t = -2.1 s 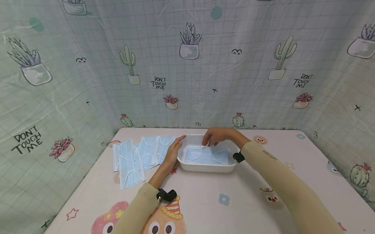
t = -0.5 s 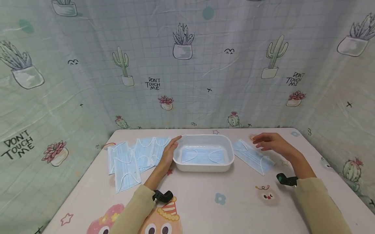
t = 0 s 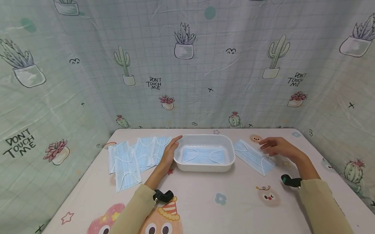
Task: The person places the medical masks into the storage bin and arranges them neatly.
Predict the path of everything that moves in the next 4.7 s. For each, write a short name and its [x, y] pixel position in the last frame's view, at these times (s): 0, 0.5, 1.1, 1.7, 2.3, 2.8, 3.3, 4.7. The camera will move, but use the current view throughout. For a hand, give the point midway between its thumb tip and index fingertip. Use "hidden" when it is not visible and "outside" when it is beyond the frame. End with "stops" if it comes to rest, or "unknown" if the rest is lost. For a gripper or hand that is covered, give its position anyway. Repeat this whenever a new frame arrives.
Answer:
light blue medical mask: [254, 157] [254, 157] [253, 157] [255, 155] [256, 154] [257, 155] [257, 153] [254, 145]
right hand: [261, 148] [259, 151] [257, 153] [259, 151] [258, 150] [258, 149] [259, 146] [256, 137]

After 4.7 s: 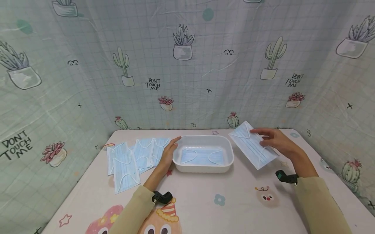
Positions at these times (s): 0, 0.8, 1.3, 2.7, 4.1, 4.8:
light blue medical mask: [253, 145] [243, 136] [234, 133] [215, 135] [204, 148] [202, 153]
right hand: [255, 138] [244, 129] [234, 126] [215, 128] [202, 140] [200, 147]

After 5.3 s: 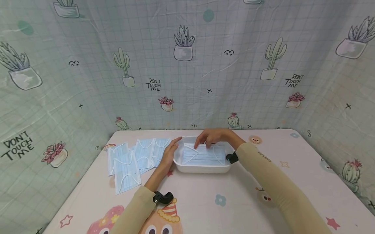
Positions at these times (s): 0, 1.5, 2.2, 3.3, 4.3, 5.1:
right hand: [200, 148] [200, 148] [202, 141] [227, 133] [221, 137] [221, 137]

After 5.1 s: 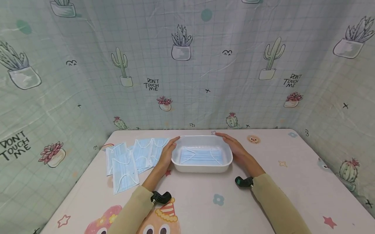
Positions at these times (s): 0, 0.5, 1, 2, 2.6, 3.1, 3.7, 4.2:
left hand: [176, 140] [176, 140] [174, 137] [111, 160] [113, 166] [111, 160] [115, 160] [118, 161]

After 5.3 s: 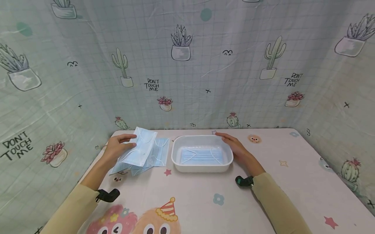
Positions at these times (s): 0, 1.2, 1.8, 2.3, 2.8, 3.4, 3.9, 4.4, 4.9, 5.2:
light blue medical mask: [138, 147] [174, 135] [193, 138] [198, 143] [201, 148] [201, 153] stops
left hand: [133, 141] [171, 128] [191, 130] [196, 135] [201, 141] [202, 147] [201, 146] [201, 145] [202, 143] [196, 139]

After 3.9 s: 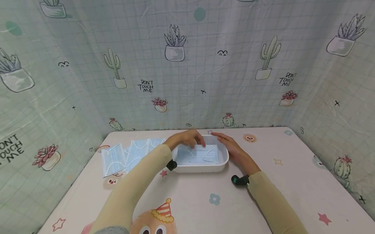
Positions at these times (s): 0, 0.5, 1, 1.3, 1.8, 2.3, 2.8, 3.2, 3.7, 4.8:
light blue medical mask: [114, 160] [114, 160] [114, 160] [114, 160] [114, 160] [114, 160] [114, 160] [109, 162] [108, 163] [103, 159]
left hand: [197, 146] [197, 146] [198, 144] [192, 139] [154, 133] [114, 145] [99, 159] [98, 162] [99, 161] [100, 156]

